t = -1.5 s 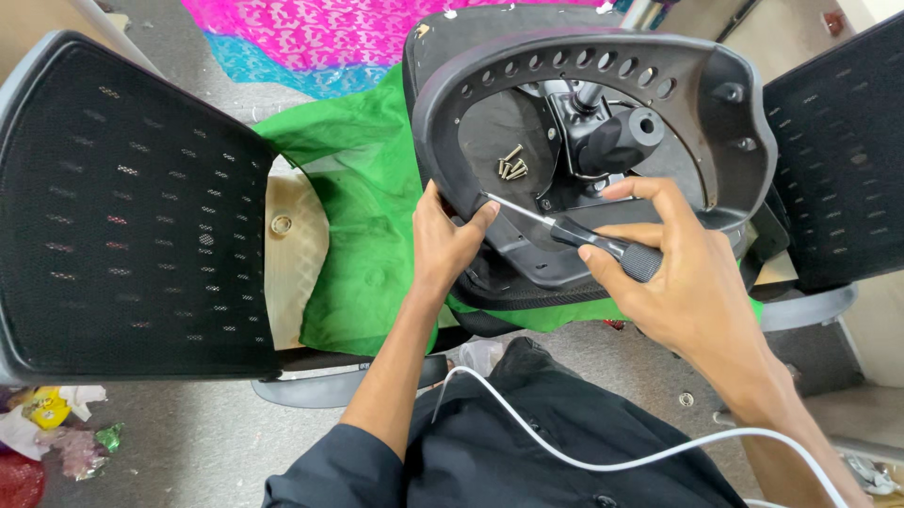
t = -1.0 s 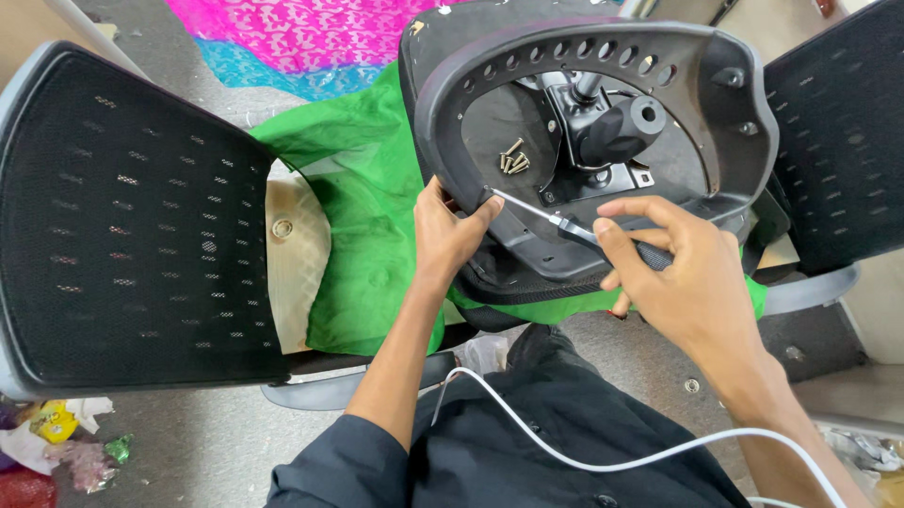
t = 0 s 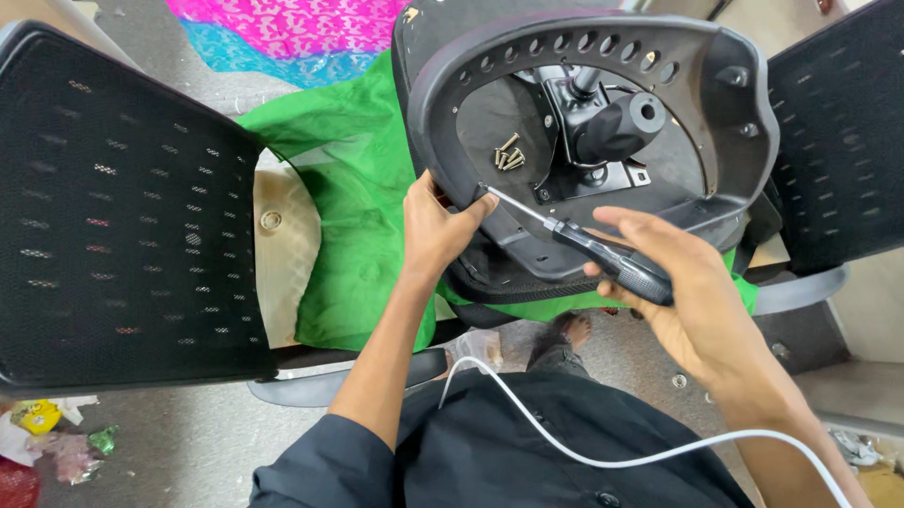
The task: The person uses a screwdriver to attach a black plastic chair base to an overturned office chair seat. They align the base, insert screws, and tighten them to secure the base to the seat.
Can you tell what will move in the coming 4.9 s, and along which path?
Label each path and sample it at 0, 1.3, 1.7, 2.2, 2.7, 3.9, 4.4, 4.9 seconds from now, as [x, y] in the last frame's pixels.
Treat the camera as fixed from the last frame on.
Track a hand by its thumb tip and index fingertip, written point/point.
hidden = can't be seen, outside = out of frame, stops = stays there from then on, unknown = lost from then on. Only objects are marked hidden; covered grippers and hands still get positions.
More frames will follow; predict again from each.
right hand: [634, 220]/[596, 215] [650, 228]/[612, 217] [612, 242]/[594, 216] [598, 269]/[603, 223] [602, 256]/[627, 234] [588, 275]/[596, 234] [605, 267]/[605, 231] [613, 240]/[607, 217]

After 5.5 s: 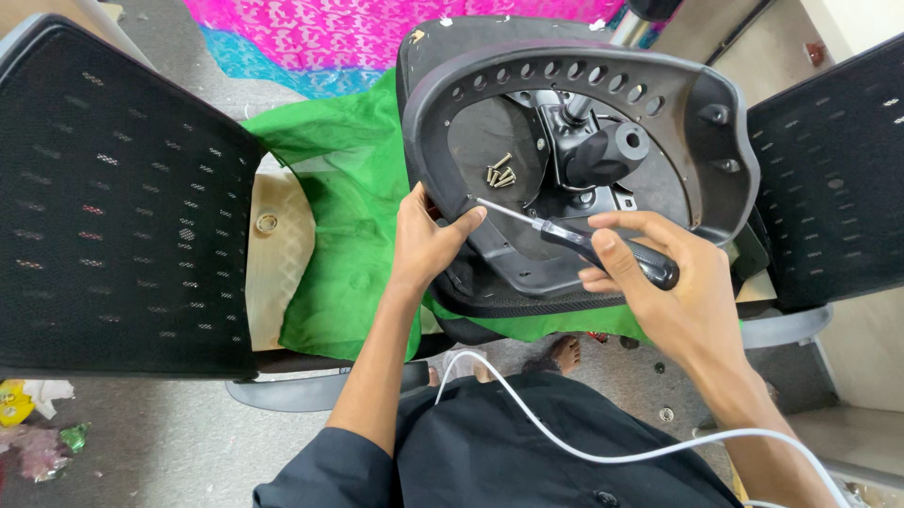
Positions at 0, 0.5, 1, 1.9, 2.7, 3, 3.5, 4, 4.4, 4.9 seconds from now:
black-handled screwdriver: [572, 240] [570, 239] [572, 237] [575, 239] [576, 239] [575, 240] [581, 246] [618, 254] [648, 270] [662, 273]
small metal screw: [472, 198] [471, 197] [471, 196] [472, 197] [472, 197] [472, 197] [475, 202] [515, 206] [526, 209] hidden
left hand: [480, 213]/[461, 190] [480, 215]/[462, 192] [479, 214]/[463, 191] [480, 213]/[461, 188] [478, 213]/[461, 189] [479, 213]/[461, 192] [478, 214]/[459, 189] [477, 209]/[403, 156] [527, 203]/[513, 187] [535, 214]/[538, 207]
right hand: [598, 241]/[593, 228] [587, 270]/[595, 235] [596, 249]/[596, 226] [594, 270]/[597, 231] [591, 256]/[595, 230] [600, 256]/[605, 231] [598, 265]/[612, 233] [646, 268]/[654, 239] [679, 286]/[688, 257] [688, 290]/[704, 261]

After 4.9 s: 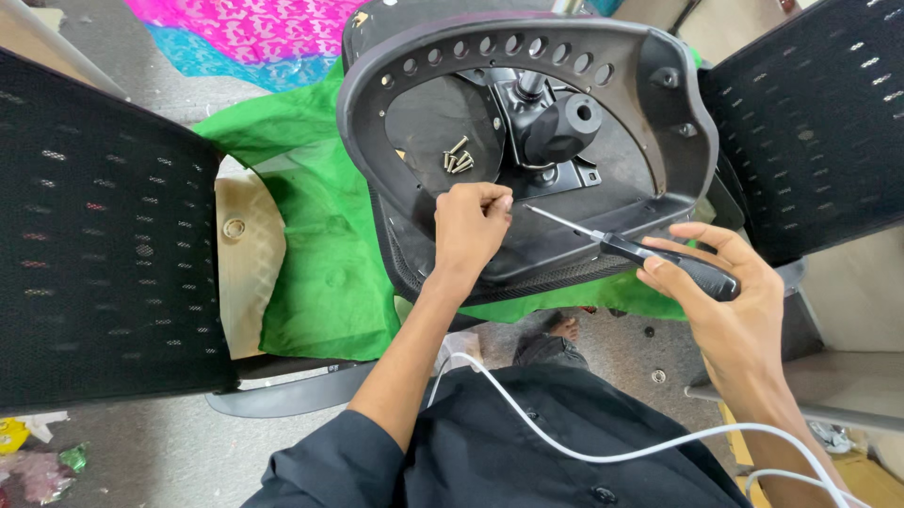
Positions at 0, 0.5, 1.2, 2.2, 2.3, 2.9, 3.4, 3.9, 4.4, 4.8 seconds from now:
black-handled screwdriver: [630, 250] [665, 221] [672, 214] [718, 200] [722, 202] [727, 235] [724, 243] [718, 249] stops
black plastic chair frame with a row of holes: [525, 61] [517, 70] [473, 51] [474, 43] [471, 45] [471, 51] [452, 45] stops
left hand: [503, 202]/[506, 194] [491, 221]/[502, 201] [578, 257]/[517, 226] [508, 247]/[533, 211] [509, 249]/[533, 208] [571, 258]/[565, 177] [602, 207]/[607, 192] stops
right hand: [655, 265]/[671, 234] [691, 229]/[706, 205] [704, 221]/[715, 196] [745, 208]/[760, 185] [749, 212]/[761, 190] [751, 243]/[763, 227] [748, 255]/[759, 237] [736, 265]/[729, 246] [719, 281]/[726, 253] [735, 259]/[736, 232]

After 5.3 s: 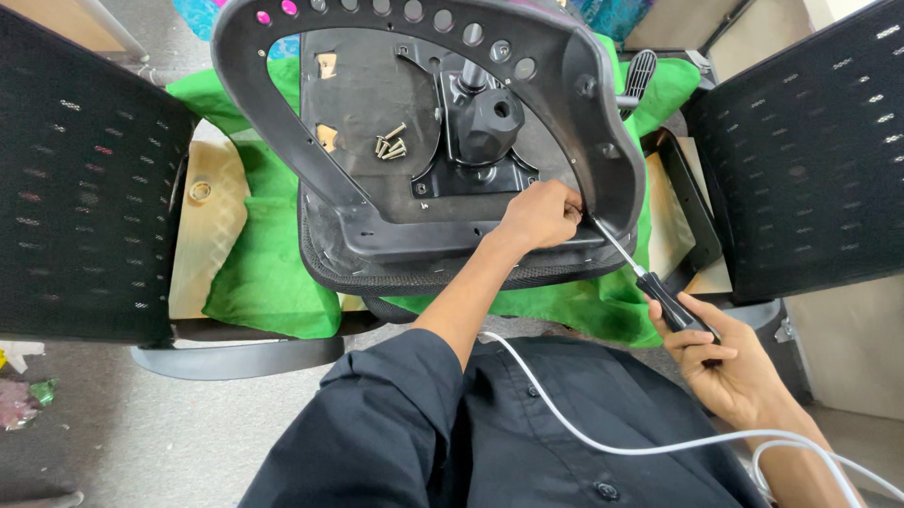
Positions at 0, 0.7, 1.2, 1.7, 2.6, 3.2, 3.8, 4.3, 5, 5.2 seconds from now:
black-handled screwdriver: [657, 289] [666, 278] [659, 285] [660, 281] [665, 278] [656, 287] [662, 283] [666, 280] [673, 275] [674, 274]
right hand: [693, 293]/[655, 300] [694, 280]/[674, 271] [686, 285]/[656, 290] [681, 293]/[677, 277] [670, 291]/[686, 262] [703, 302]/[659, 306] [669, 299]/[672, 281] [714, 282]/[690, 276] [679, 303]/[702, 271] [673, 301]/[690, 268]

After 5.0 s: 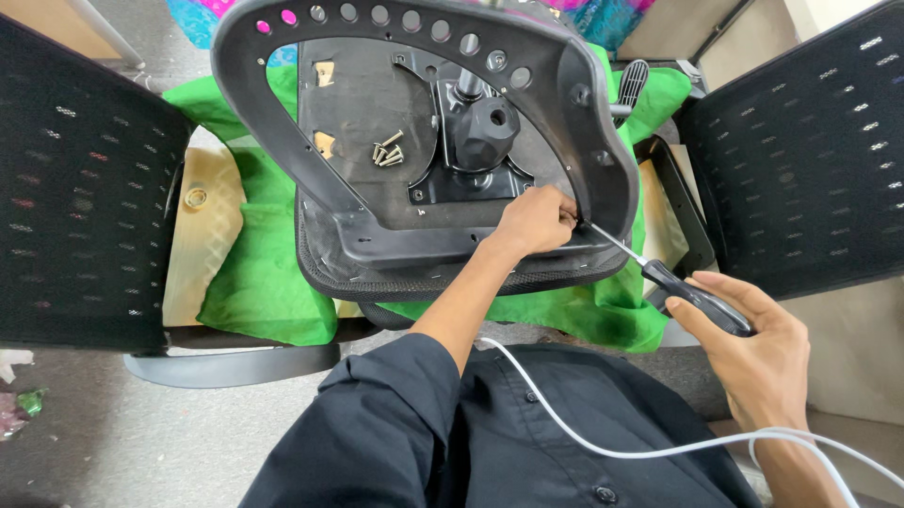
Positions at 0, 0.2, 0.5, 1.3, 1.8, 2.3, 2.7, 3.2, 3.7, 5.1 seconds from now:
black-handled screwdriver: [668, 281] [669, 279] [665, 278] [670, 273] [675, 271] stops
left hand: [561, 224]/[576, 217] [561, 224]/[576, 217] [561, 223]/[577, 217] [562, 222]/[577, 215] [576, 217]/[578, 216] stops
right hand: [674, 308]/[696, 277] [669, 306]/[685, 274] [701, 279]/[683, 276] [693, 276]/[696, 261] [691, 287]/[721, 264] [722, 263]/[701, 268] [695, 288]/[726, 258] [721, 259]/[703, 266] [686, 288]/[716, 252] [701, 272]/[714, 252]

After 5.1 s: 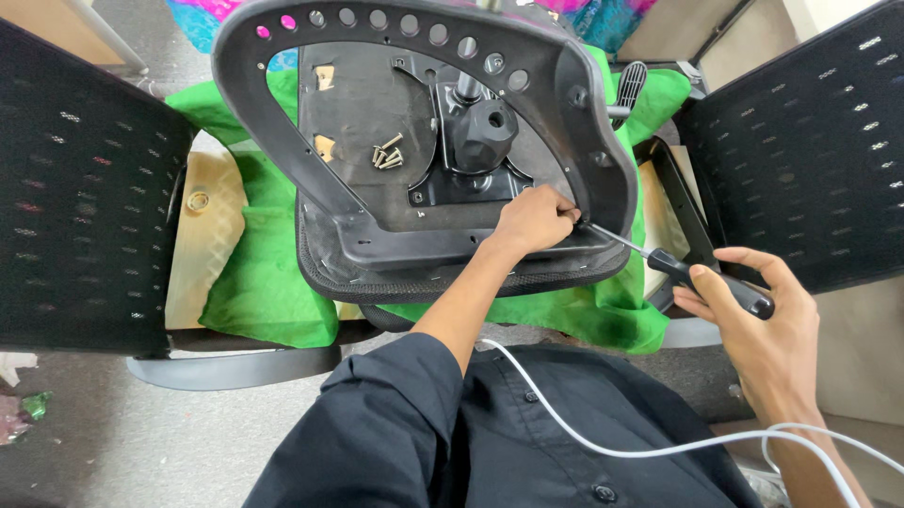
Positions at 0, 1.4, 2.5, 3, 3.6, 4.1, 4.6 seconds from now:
left hand: [575, 216]/[573, 221] [574, 217]/[572, 222] [575, 216]/[572, 222] [575, 216]/[574, 218] [573, 220]/[575, 216] [570, 225]/[574, 220] [570, 236]/[570, 195]
right hand: [699, 272]/[712, 252] [698, 265]/[701, 256] [709, 268]/[717, 251] [700, 269]/[712, 253] [694, 285]/[733, 243] stops

